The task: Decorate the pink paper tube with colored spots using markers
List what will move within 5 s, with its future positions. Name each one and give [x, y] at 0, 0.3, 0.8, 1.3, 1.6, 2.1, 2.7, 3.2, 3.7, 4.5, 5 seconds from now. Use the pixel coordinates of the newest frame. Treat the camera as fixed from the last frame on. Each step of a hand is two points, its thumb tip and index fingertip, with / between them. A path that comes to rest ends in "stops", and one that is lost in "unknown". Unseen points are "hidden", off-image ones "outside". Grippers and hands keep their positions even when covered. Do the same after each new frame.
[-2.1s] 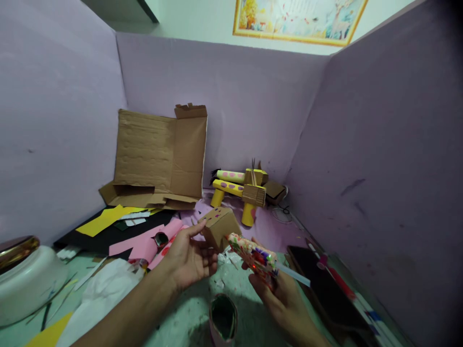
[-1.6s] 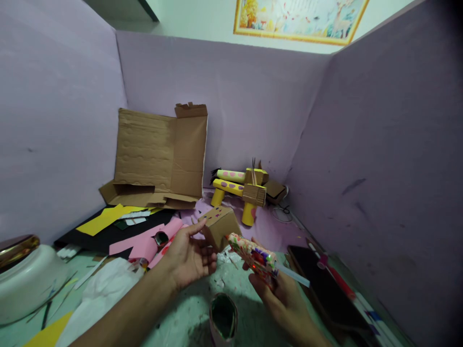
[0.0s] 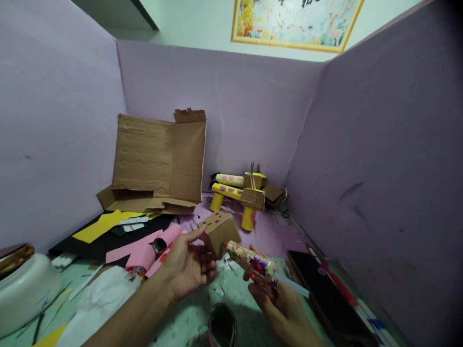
small cardboard animal head with painted face: [221, 234] [220, 234] [236, 245] [239, 250] [227, 240] [219, 238] stops
floral hot glue gun: [253, 264] [256, 264] [294, 245] [288, 251] [294, 249] [261, 270] [259, 267] [255, 270] [255, 270] [256, 271] [262, 264]
left hand: [204, 229]/[212, 247] [203, 228]/[211, 246] [224, 251]/[226, 253] [235, 262]/[236, 253] [211, 234]/[220, 246] [204, 226]/[215, 243] [204, 226]/[213, 245] [208, 229]/[214, 245] [211, 227]/[216, 243] stops
right hand: [249, 283]/[241, 278] [253, 284]/[246, 281] [266, 260]/[264, 263] [262, 261]/[261, 266] [269, 259]/[265, 262] [250, 286]/[247, 257] [251, 288]/[246, 256] [249, 288]/[249, 252] [249, 288]/[247, 253] [250, 287]/[248, 252] [254, 282]/[250, 256]

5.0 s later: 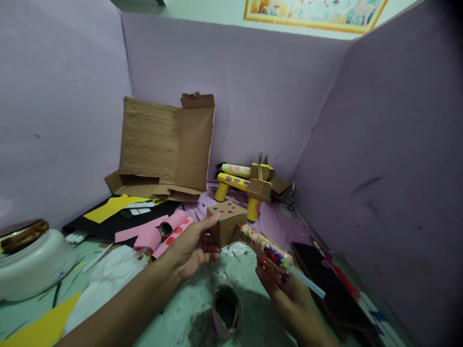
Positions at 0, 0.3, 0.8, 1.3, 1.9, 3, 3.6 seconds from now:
small cardboard animal head with painted face: [228, 223] [227, 221] [225, 217] [227, 220] [226, 220] [223, 240] [216, 250]
floral hot glue gun: [267, 251] [268, 250] [263, 253] [259, 256] [281, 265] [291, 274] [293, 275]
left hand: [220, 214]/[223, 230] [215, 213]/[221, 228] [213, 210]/[219, 224] [217, 215]/[222, 227] [215, 220]/[220, 225] [214, 250]/[212, 242] [224, 346]/[229, 289]
right hand: [259, 266]/[255, 243] [260, 265]/[254, 244] [256, 267]/[254, 238] [252, 273]/[250, 242] [278, 286]/[264, 276] [293, 292]/[272, 290] [295, 292]/[273, 289]

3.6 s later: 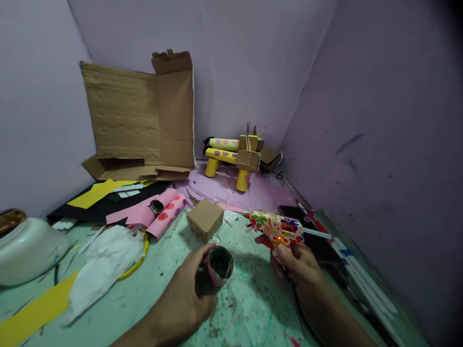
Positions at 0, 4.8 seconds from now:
pink paper tube with purple heart: [216, 269] [207, 241]
left hand: [216, 291]/[219, 248] [206, 240]/[209, 226]

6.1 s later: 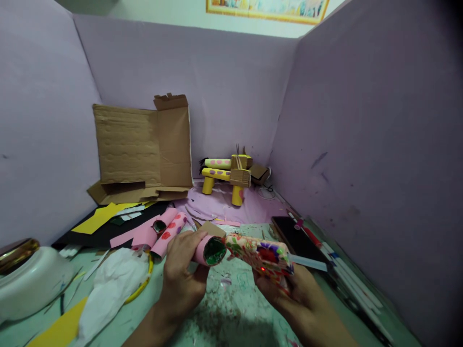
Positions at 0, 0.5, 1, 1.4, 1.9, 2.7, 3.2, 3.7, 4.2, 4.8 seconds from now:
floral hot glue gun: [260, 255] [255, 254] [253, 251] [257, 250] [252, 249] [249, 251] [248, 255] [257, 243] [253, 238] [252, 239]
pink paper tube with purple heart: [209, 250] [209, 251] [207, 248] [206, 247] [208, 250] [206, 249] [204, 248] [202, 241] [204, 243] [204, 244]
left hand: [208, 252]/[209, 236] [208, 253]/[212, 237] [208, 251]/[210, 235] [207, 251]/[209, 234] [205, 254]/[213, 237] [209, 255]/[215, 238] [211, 254]/[216, 237] [208, 249]/[201, 229] [209, 249]/[203, 233] [209, 250]/[204, 234]
right hand: [257, 272]/[253, 284] [251, 270]/[245, 282] [250, 266]/[252, 289] [252, 264]/[249, 278] [248, 265]/[243, 273] [247, 269]/[256, 292] [246, 276]/[251, 290] [254, 261]/[247, 262] [251, 257]/[246, 259] [249, 257]/[246, 264]

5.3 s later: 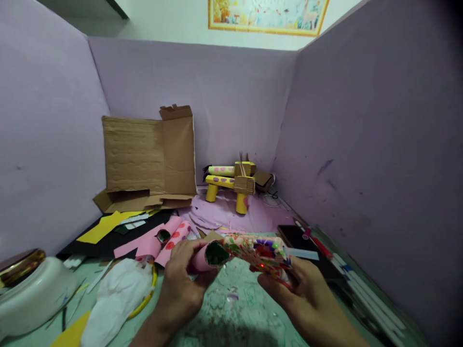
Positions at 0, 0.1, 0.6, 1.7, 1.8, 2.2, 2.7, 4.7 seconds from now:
small cardboard animal head with painted face: [213, 236] [213, 236] [213, 236] [213, 236] [213, 236] [213, 236] [213, 236] [218, 244]
floral hot glue gun: [258, 252] [258, 253] [258, 253] [250, 254] [253, 248] [259, 225] [254, 238] hidden
pink paper tube with purple heart: [209, 256] [210, 257] [210, 259] [205, 259] [211, 259] [194, 258] [215, 270] hidden
left hand: [215, 263]/[209, 246] [216, 263]/[209, 247] [214, 263]/[212, 247] [214, 266]/[212, 247] [214, 270]/[213, 248] [205, 264]/[200, 244] [226, 280]/[219, 251] [204, 233]/[209, 250]
right hand: [257, 273]/[250, 274] [255, 273]/[251, 276] [257, 274]/[258, 284] [250, 274]/[245, 277] [254, 268]/[252, 270] [256, 226]/[265, 238] [256, 248]/[258, 241] unknown

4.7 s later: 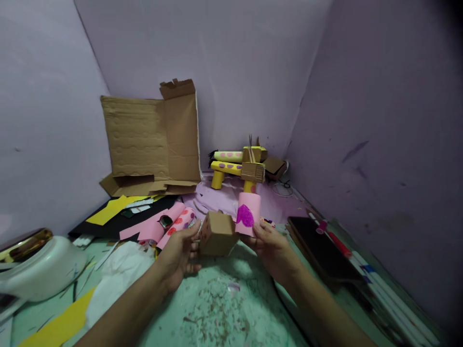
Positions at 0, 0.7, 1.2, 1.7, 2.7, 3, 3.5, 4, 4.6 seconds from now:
small cardboard animal head with painted face: [218, 234] [219, 239] [193, 212] [193, 215] [201, 221] [201, 222] [201, 223] [197, 218] [184, 208]
pink paper tube with purple heart: hidden [247, 218] [257, 218] [230, 239] [234, 245] [235, 245] [236, 244] [232, 244] [243, 241]
left hand: [203, 221]/[210, 238] [206, 245]/[210, 227] [181, 218]/[186, 214] [184, 225]/[185, 218] [197, 233]/[196, 214] [198, 235]/[196, 215] [199, 236]/[195, 213] [195, 237]/[192, 210] [179, 220]/[180, 201]

